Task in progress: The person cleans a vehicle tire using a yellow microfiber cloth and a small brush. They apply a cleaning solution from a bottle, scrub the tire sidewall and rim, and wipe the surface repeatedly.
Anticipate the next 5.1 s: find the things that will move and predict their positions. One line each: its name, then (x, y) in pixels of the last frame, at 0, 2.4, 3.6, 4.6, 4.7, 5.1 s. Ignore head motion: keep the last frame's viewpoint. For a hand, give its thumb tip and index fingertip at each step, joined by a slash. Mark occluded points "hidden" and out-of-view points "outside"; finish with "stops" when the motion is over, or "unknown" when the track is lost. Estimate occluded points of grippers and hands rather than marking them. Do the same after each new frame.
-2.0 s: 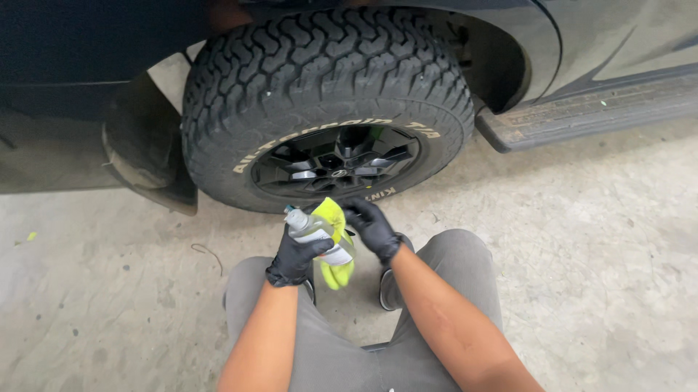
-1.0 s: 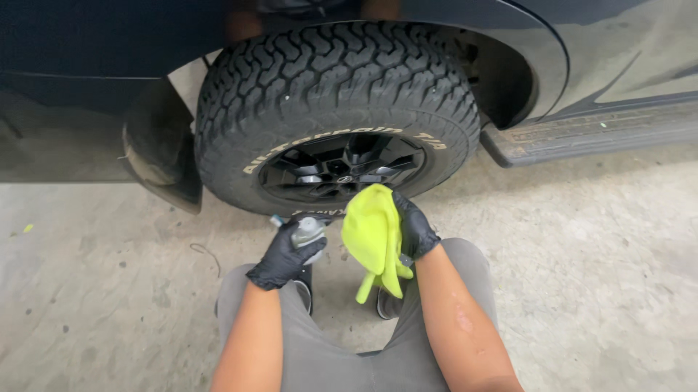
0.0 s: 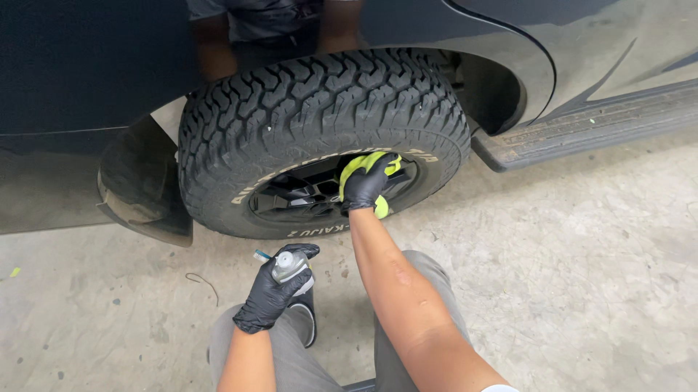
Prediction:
yellow microfiber cloth: (362, 174) (353, 190) (325, 181) (354, 244) (352, 252) (340, 226)
small teal and black brush: (264, 257) (267, 262) (265, 263) (252, 263) stops
left hand: (313, 278)/(315, 256) (313, 282)/(314, 263) (312, 281)/(313, 263) (305, 276)/(296, 260) stops
right hand: (368, 175)/(400, 153) (383, 163)/(389, 157) (323, 201)/(330, 172) (345, 226)/(346, 225) (340, 226)/(345, 227) (345, 234)/(343, 213)

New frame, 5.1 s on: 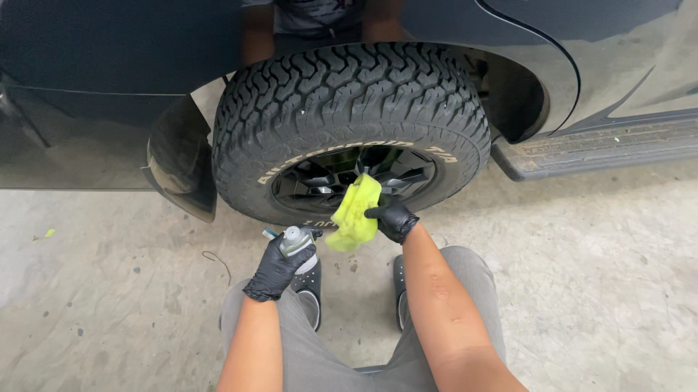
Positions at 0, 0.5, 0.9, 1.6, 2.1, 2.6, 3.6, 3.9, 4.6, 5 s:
clear bottle with white label: (298, 248) (299, 245) (296, 246) (291, 251) (297, 246) (298, 246) (307, 246) (305, 248) (337, 264) (329, 265)
yellow microfiber cloth: (356, 212) (360, 244) (379, 255) (362, 175) (360, 194) (390, 182) (386, 164) (346, 214) (368, 251) (372, 255)
small teal and black brush: (269, 235) (271, 233) (268, 235) (264, 238) (270, 234) (271, 233) (281, 233) (279, 234) (308, 246) (300, 246)
left hand: (318, 255)/(312, 238) (319, 254)/(311, 236) (317, 253)/(311, 236) (317, 254)/(312, 237) (321, 251)/(316, 235) (322, 252)/(317, 235) (332, 251)/(327, 234) (328, 251)/(325, 233) (361, 278)/(353, 248) (353, 280)/(346, 258)
right hand: (359, 220)/(360, 201) (368, 235)/(350, 211) (352, 224)/(357, 222) (366, 161)/(380, 154) (339, 190)/(346, 171) (368, 175)/(390, 157) (381, 191)/(385, 158) (344, 204)/(365, 174) (369, 271)/(362, 257) (380, 251)/(379, 236)

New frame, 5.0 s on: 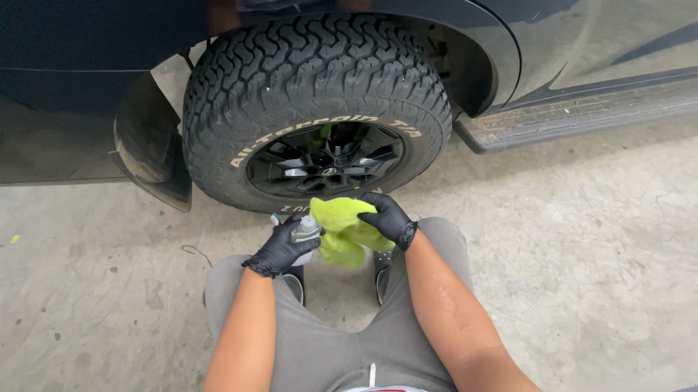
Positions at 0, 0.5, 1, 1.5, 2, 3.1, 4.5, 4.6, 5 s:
clear bottle with white label: (305, 237) (316, 248) (302, 246) (332, 250) (330, 258) (326, 269) (324, 226) (321, 227) (318, 235)
yellow microfiber cloth: (346, 225) (353, 246) (339, 235) (349, 230) (355, 235) (359, 261) (312, 215) (307, 218) (291, 230)
small teal and black brush: (276, 221) (298, 224) (279, 218) (310, 227) (312, 229) (337, 216) (369, 208) (367, 215) (365, 223)
left hand: (328, 250)/(321, 230) (338, 262)/(336, 236) (324, 256)/(320, 224) (357, 263)/(353, 237) (355, 273)/(354, 246) (351, 286)/(351, 255) (338, 243)/(330, 227) (333, 247)/(324, 231) (328, 255)/(321, 241)
right hand: (353, 221)/(351, 208) (345, 229)/(348, 207) (347, 226)/(343, 218) (360, 195)/(344, 205) (363, 193)/(356, 203) (341, 245)/(332, 238) (377, 226)/(374, 222) (376, 226)/(373, 223) (374, 234)/(372, 229)

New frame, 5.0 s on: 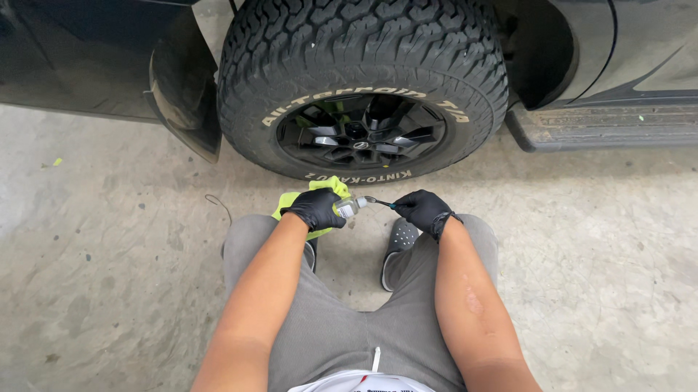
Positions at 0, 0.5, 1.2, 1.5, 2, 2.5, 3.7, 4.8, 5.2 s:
clear bottle with white label: (339, 209) (340, 213) (342, 206) (326, 205) (326, 205) (331, 206) (328, 200) (325, 205) (322, 203)
yellow microfiber cloth: (313, 199) (314, 205) (349, 223) (352, 215) (351, 204) (356, 204) (356, 196) (353, 205) (352, 201)
small teal and black brush: (389, 205) (389, 207) (381, 200) (388, 185) (459, 137) (460, 140) (404, 149) (427, 148) (421, 149)
left hand: (346, 231)/(341, 216) (348, 235)/(340, 219) (359, 223)/(355, 211) (351, 219)/(340, 202) (343, 220)/(343, 201) (350, 220)/(351, 202) (341, 212)/(348, 194) (336, 216)/(339, 204) (333, 216)/(336, 202)
right hand: (397, 217)/(396, 212) (396, 218)/(395, 213) (392, 213)/(386, 214) (394, 200)/(393, 195) (463, 148)/(466, 143) (466, 147)/(471, 148) (409, 147)/(401, 147) (422, 152)/(408, 157) (427, 149)/(415, 153)

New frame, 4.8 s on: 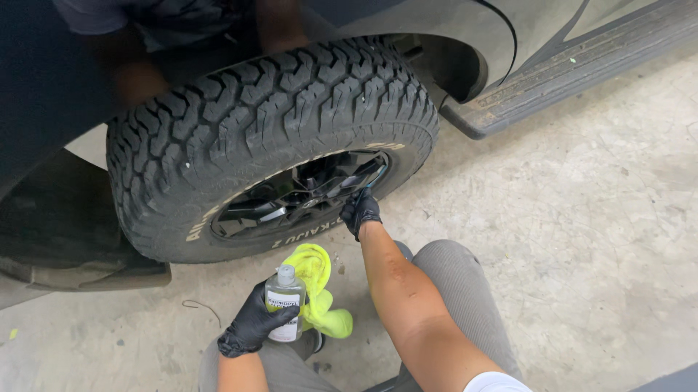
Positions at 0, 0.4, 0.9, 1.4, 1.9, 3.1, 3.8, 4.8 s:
small teal and black brush: (373, 180) (368, 184) (367, 184) (367, 184) (378, 182) (377, 173) (392, 171) (380, 175)
left hand: (301, 312)/(301, 292) (298, 314)/(297, 292) (297, 316)/(297, 292) (298, 314)/(297, 292) (299, 317)/(297, 294) (305, 321)/(300, 298) (307, 321)/(304, 296) (318, 311)/(316, 286)
right hand: (370, 184)/(358, 197) (374, 180)/(363, 192) (374, 175)/(363, 179) (371, 176)/(357, 180) (377, 192)/(371, 197) (380, 180)/(387, 187) (393, 181)/(398, 183) (387, 187)/(386, 192)

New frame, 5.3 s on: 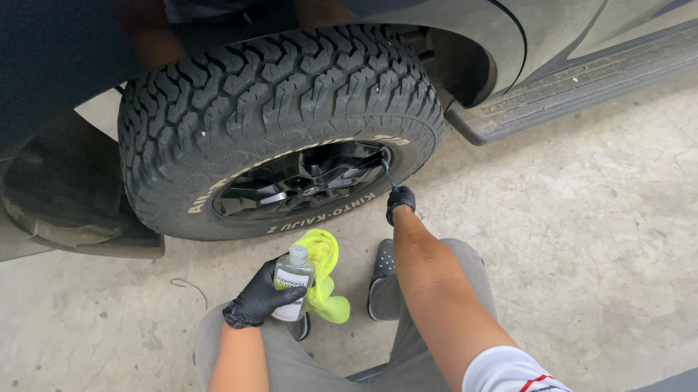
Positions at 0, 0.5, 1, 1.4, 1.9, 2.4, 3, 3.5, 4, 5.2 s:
clear bottle with white label: (292, 284) (296, 280) (298, 280) (295, 282) (296, 255) (302, 265) (303, 269) (291, 278) (276, 292) (279, 278)
yellow microfiber cloth: (322, 274) (326, 271) (327, 270) (325, 273) (284, 244) (273, 259) (273, 264) (323, 279) (302, 268) (309, 264)
small teal and black brush: (389, 176) (378, 176) (359, 183) (362, 187) (365, 226) (355, 241) (352, 245) (347, 241) (365, 185) (344, 190)
left hand: (312, 296)/(313, 271) (312, 291)/(314, 267) (314, 293)/(315, 267) (318, 295)/(316, 271) (309, 280)/(301, 257) (317, 288)/(305, 266) (317, 295)/(305, 273) (318, 290)/(313, 267) (300, 304)/(296, 271) (302, 291)/(296, 267)
right hand: (397, 190)/(394, 194) (383, 194)/(376, 197) (359, 195)/(356, 204) (360, 195)/(360, 205) (377, 238)/(375, 233) (369, 247)/(367, 243) (366, 251)/(364, 248) (360, 239)/(358, 246) (363, 200)/(363, 198) (339, 199)/(332, 200)

